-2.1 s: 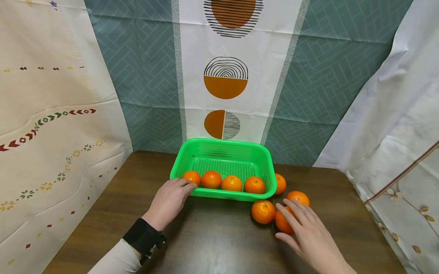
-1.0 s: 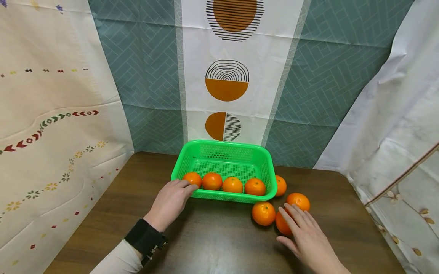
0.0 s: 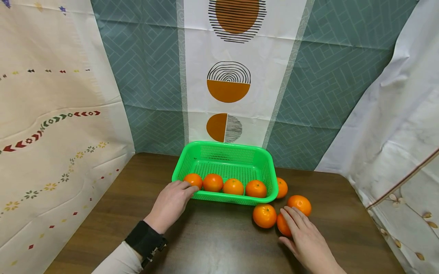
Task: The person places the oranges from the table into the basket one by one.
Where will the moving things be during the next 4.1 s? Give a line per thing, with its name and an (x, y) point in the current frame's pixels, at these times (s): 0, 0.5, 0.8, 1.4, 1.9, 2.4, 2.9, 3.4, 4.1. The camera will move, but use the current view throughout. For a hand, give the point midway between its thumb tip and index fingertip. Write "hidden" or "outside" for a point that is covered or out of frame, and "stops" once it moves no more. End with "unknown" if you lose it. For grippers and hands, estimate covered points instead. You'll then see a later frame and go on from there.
orange: (289, 225) (289, 224) (289, 224) (289, 224) (288, 221) (288, 218) (288, 209) (282, 199) (261, 181)
right hand: (278, 226) (280, 225) (280, 225) (280, 225) (279, 220) (281, 218) (279, 209) (273, 200) (254, 182)

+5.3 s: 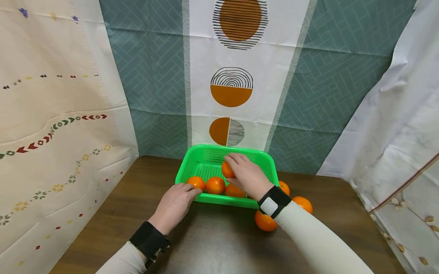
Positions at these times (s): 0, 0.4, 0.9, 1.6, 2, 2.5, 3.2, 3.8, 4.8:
orange: (231, 168) (222, 165) (214, 163) (205, 160) (204, 160) (202, 164) (200, 167) stops
right hand: (223, 170) (214, 167) (206, 164) (197, 161) (196, 160) (194, 164) (192, 168) stops

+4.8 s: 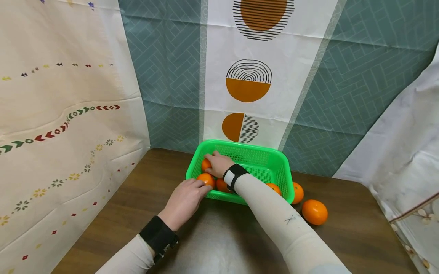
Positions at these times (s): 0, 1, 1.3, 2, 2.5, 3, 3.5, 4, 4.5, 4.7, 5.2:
right hand: (202, 163) (204, 162) (203, 163) (206, 158) (208, 161) (208, 166) (210, 169) (216, 175) (225, 181) (230, 185) (246, 197)

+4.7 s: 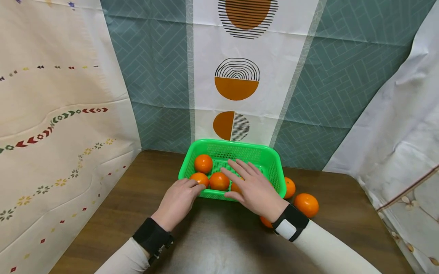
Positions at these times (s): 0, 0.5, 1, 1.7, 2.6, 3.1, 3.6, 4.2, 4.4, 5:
right hand: (222, 183) (237, 195) (251, 205) (263, 219) (263, 224) (263, 224) (262, 226) stops

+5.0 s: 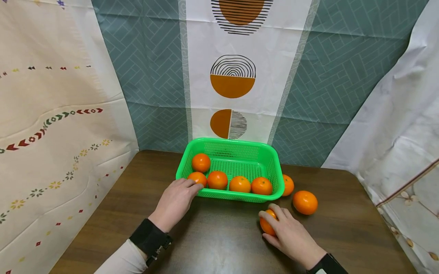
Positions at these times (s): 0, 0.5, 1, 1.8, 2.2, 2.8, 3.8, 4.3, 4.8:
orange: (271, 222) (273, 225) (277, 226) (278, 225) (277, 222) (274, 213) (268, 196) (263, 190) (258, 183)
right hand: (260, 226) (261, 230) (264, 231) (264, 229) (263, 225) (261, 218) (254, 201) (250, 195) (246, 187)

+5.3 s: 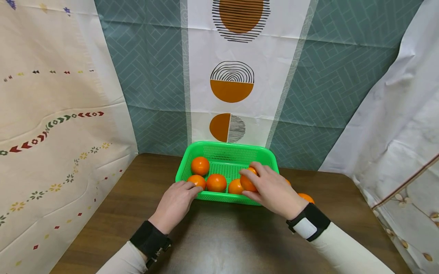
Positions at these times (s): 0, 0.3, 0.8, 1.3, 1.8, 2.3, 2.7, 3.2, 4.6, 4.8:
orange: (250, 180) (246, 177) (243, 173) (237, 169) (232, 166) (227, 163) (225, 162) (221, 162) (218, 165) (216, 169)
right hand: (240, 185) (235, 182) (231, 178) (227, 173) (222, 170) (217, 166) (214, 163) (211, 163) stops

